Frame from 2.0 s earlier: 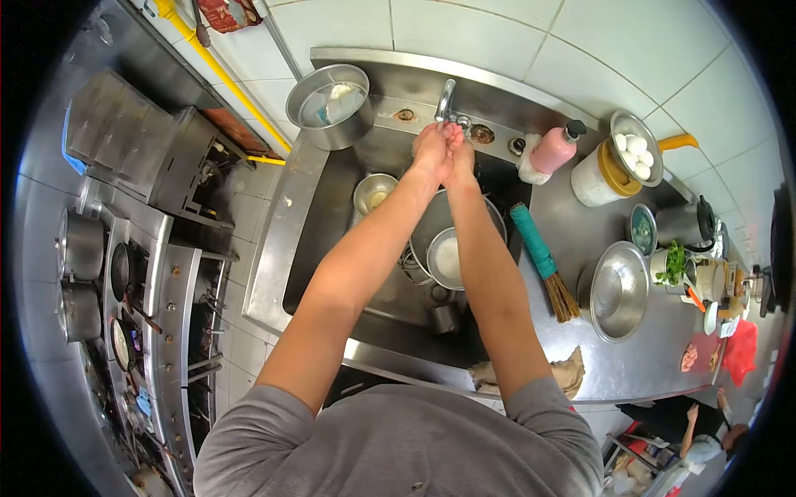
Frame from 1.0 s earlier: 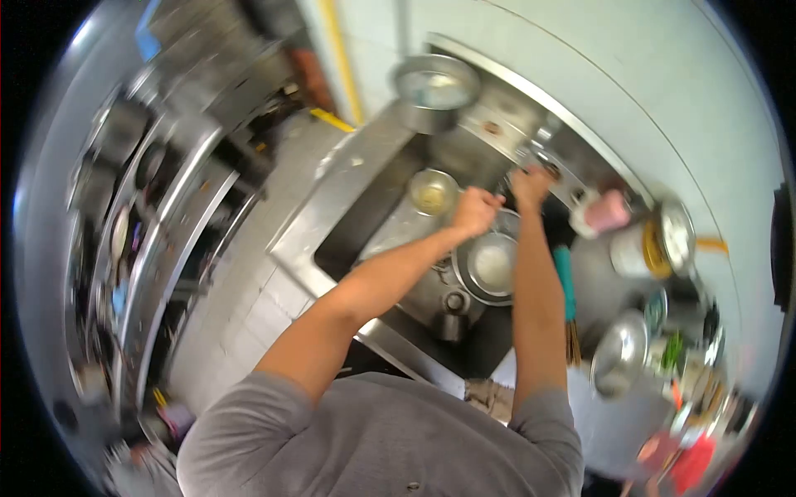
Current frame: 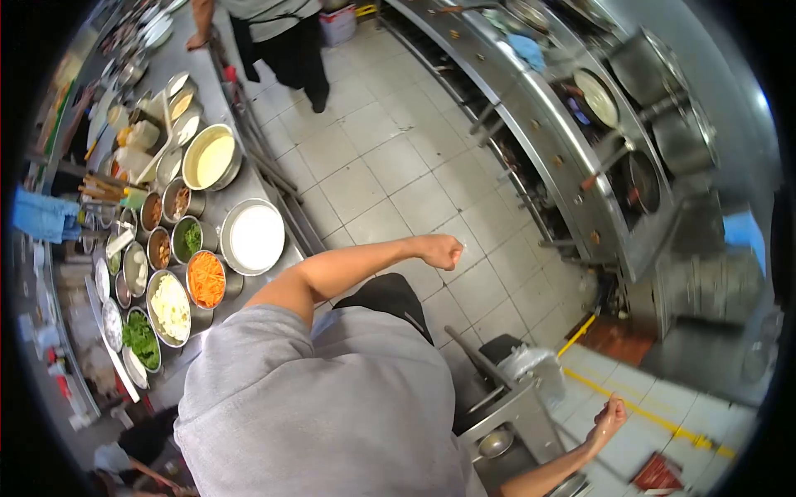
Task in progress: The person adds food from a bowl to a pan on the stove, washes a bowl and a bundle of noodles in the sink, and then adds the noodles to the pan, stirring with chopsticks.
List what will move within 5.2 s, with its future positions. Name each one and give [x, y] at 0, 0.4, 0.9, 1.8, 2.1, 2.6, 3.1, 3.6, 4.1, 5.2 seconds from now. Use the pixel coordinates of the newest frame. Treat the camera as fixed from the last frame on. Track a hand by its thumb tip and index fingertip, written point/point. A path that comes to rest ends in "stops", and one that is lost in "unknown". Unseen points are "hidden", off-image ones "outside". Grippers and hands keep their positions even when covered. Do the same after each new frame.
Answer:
bundle of pale noodles: hidden hidden hidden hidden hidden [272, 141] [283, 128] stops
left hand: [449, 263]/[449, 261] [363, 169]/[363, 167] [299, 155]/[294, 156] [275, 151]/[264, 150] [277, 152]/[269, 148] [287, 150]/[279, 146] [274, 130]/[280, 136] [276, 124]/[279, 126] [270, 126]/[273, 130] [282, 124]/[280, 133]
right hand: [617, 394]/[609, 412] [560, 230]/[563, 219] [354, 126]/[354, 128] [297, 123]/[303, 128] [294, 121]/[297, 119] [272, 144]/[270, 141] [285, 126]/[283, 125] [279, 119]/[281, 121] [278, 108]/[279, 113] [278, 117]/[278, 123]

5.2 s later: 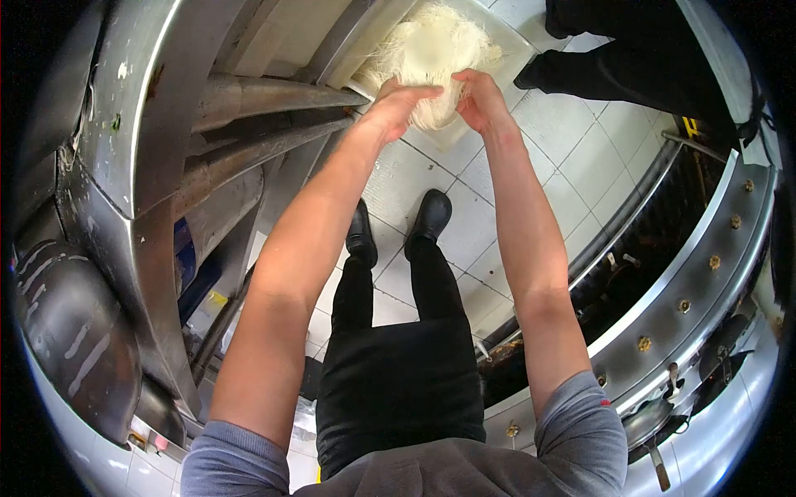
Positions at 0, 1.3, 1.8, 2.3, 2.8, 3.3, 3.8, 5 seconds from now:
bundle of pale noodles: [435, 82] [500, 85] [527, 128] [484, 126] [473, 122] [455, 106] [430, 94] [428, 91]
left hand: [436, 91]/[419, 82] [412, 71]/[399, 64] [426, 65]/[402, 56] [381, 47]/[384, 54] [371, 42]/[386, 44] [406, 64]/[414, 65] [424, 128]/[419, 111] [416, 94]/[414, 82]
right hand: [454, 68]/[443, 65] [493, 82]/[505, 75] [523, 125]/[530, 120] [476, 117]/[484, 107] [465, 117]/[473, 105] [457, 105]/[470, 92] [437, 98]/[451, 76] [435, 81]/[435, 69]

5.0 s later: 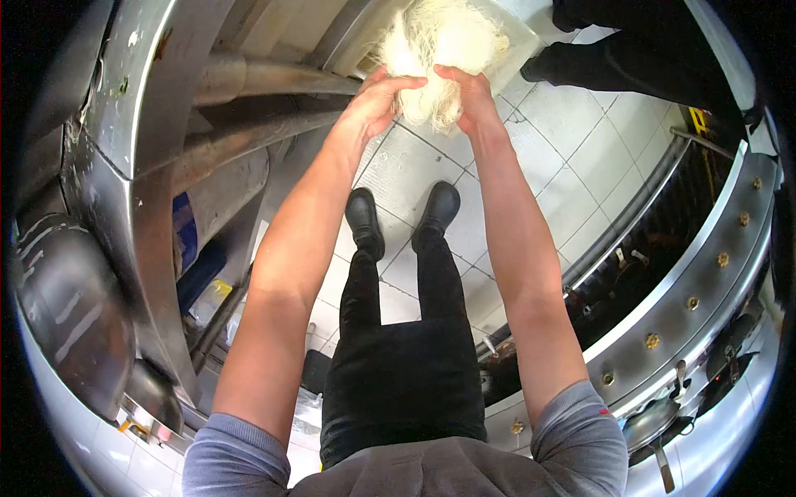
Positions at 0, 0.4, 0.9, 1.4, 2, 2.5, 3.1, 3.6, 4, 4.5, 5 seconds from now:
bundle of pale noodles: [433, 77] [433, 79] [443, 75] [444, 76] [464, 84] [460, 85] [500, 107] [433, 70] [568, 310] outside outside
translucent plastic noodle bin: [448, 52] [448, 52] [448, 52] [448, 52] [448, 52] [448, 52] [447, 52] [391, 8] hidden hidden hidden
left hand: [421, 79]/[420, 69] [412, 64]/[407, 59] [415, 75]/[428, 63] [438, 79]/[436, 59] [450, 77]/[417, 54] [461, 109]/[451, 84] [396, 51]/[361, 23] [393, 43]/[363, 23] [486, 284]/[484, 250] outside outside
right hand: [440, 66]/[440, 56] [453, 70]/[438, 61] [464, 70]/[452, 65] [458, 73]/[449, 66] [473, 87]/[471, 70] [456, 76]/[460, 72] [482, 112]/[485, 100] [422, 73]/[412, 61] [541, 331]/[558, 295] outside outside

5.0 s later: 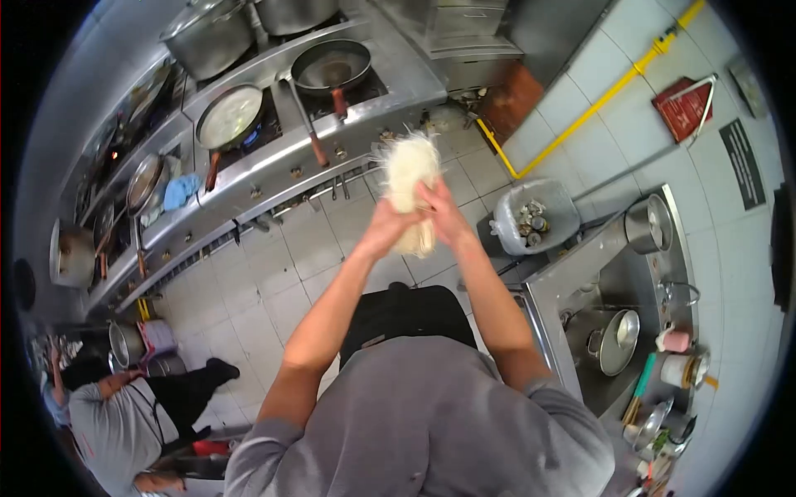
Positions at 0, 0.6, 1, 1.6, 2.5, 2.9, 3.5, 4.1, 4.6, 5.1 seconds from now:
bundle of pale noodles: [413, 189] [586, 303] [641, 349] [622, 337] [657, 309] [663, 292] [667, 307] [670, 306] [663, 313] [662, 313]
left hand: [427, 215]/[423, 190] [571, 322]/[578, 293] [662, 330]/[661, 325] [677, 313]/[674, 311] [678, 304]/[675, 304] [671, 283]/[659, 282] [676, 295]/[677, 288] [684, 295]/[677, 299] [673, 307]/[670, 303] [685, 303]/[685, 303]
right hand: [418, 183]/[416, 166] [591, 301]/[586, 291] [649, 342]/[646, 338] [622, 336]/[628, 337] [669, 295]/[668, 289] [662, 287]/[664, 281] [672, 303]/[666, 297] [673, 304]/[671, 296] [672, 311]/[669, 307] [651, 315]/[655, 309]

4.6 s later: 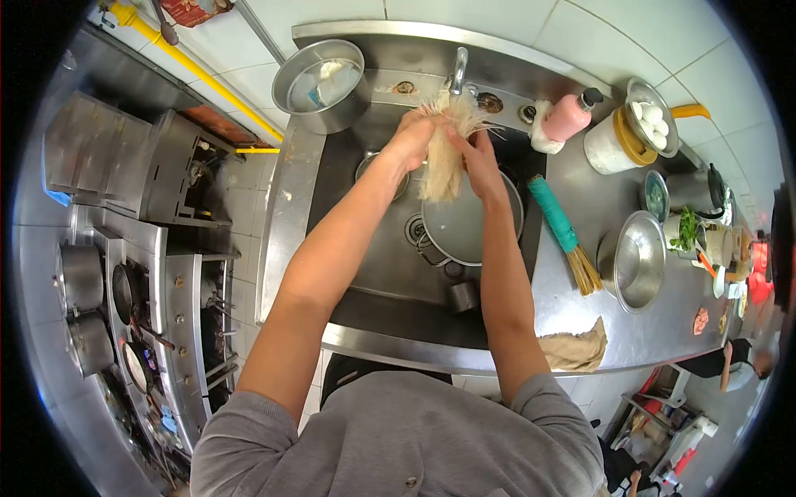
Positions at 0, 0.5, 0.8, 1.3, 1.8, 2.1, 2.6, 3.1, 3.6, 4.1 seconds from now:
bundle of pale noodles: [445, 147] [452, 143] [447, 136] [431, 107] [446, 118] [446, 119] [452, 133] [439, 139] [426, 101] [438, 119]
left hand: [451, 119]/[452, 115] [462, 91]/[465, 88] [460, 81]/[449, 91] [434, 115]/[421, 107] [443, 132]/[437, 124] [446, 132]/[435, 127] [432, 151]/[428, 146] [432, 117]/[433, 116] [440, 108]/[423, 83] [435, 130]/[425, 97]
right hand: [451, 130]/[451, 123] [441, 161]/[451, 141] [430, 142]/[428, 121] [433, 96]/[436, 98] [449, 121]/[450, 108] [455, 123]/[455, 105] [462, 134]/[449, 124] [472, 121]/[455, 119] [453, 104]/[447, 108] [462, 124]/[454, 118]

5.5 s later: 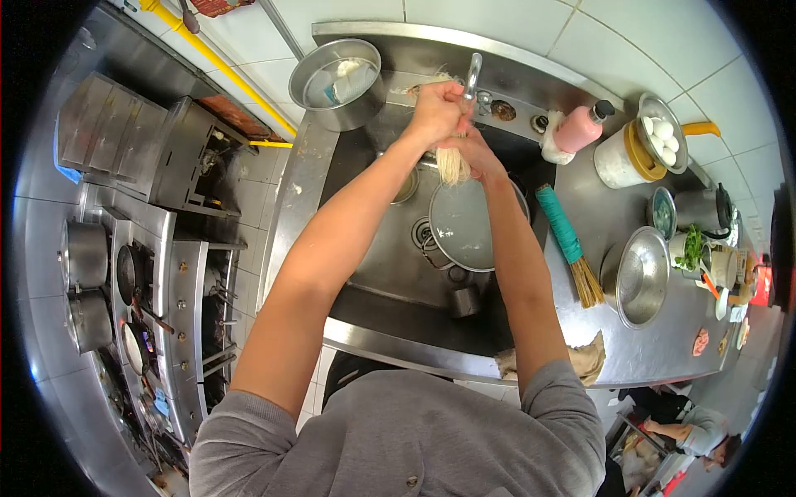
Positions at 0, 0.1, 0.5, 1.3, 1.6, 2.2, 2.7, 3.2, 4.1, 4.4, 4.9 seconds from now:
bundle of pale noodles: [448, 134] [443, 135] [444, 132] [432, 106] [441, 117] [427, 171] [435, 226] [311, 265] [100, 363] [118, 368] [121, 371]
left hand: [473, 104]/[472, 106] [474, 103]/[466, 109] [447, 91]/[436, 92] [432, 103]/[435, 95] [500, 96]/[498, 109] [485, 121]/[486, 120] [349, 183]/[344, 185] [262, 404]/[261, 404] [276, 455]/[281, 456] [274, 452]/[279, 452] [207, 428]/[215, 434]
right hand: [439, 143]/[439, 129] [434, 143]/[432, 128] [438, 150]/[434, 129] [431, 108]/[423, 100] [445, 121]/[442, 99] [425, 184]/[428, 155] [443, 240]/[436, 209] [332, 275]/[315, 251] [108, 345]/[104, 340] [119, 354]/[121, 349] [89, 330]/[90, 329]

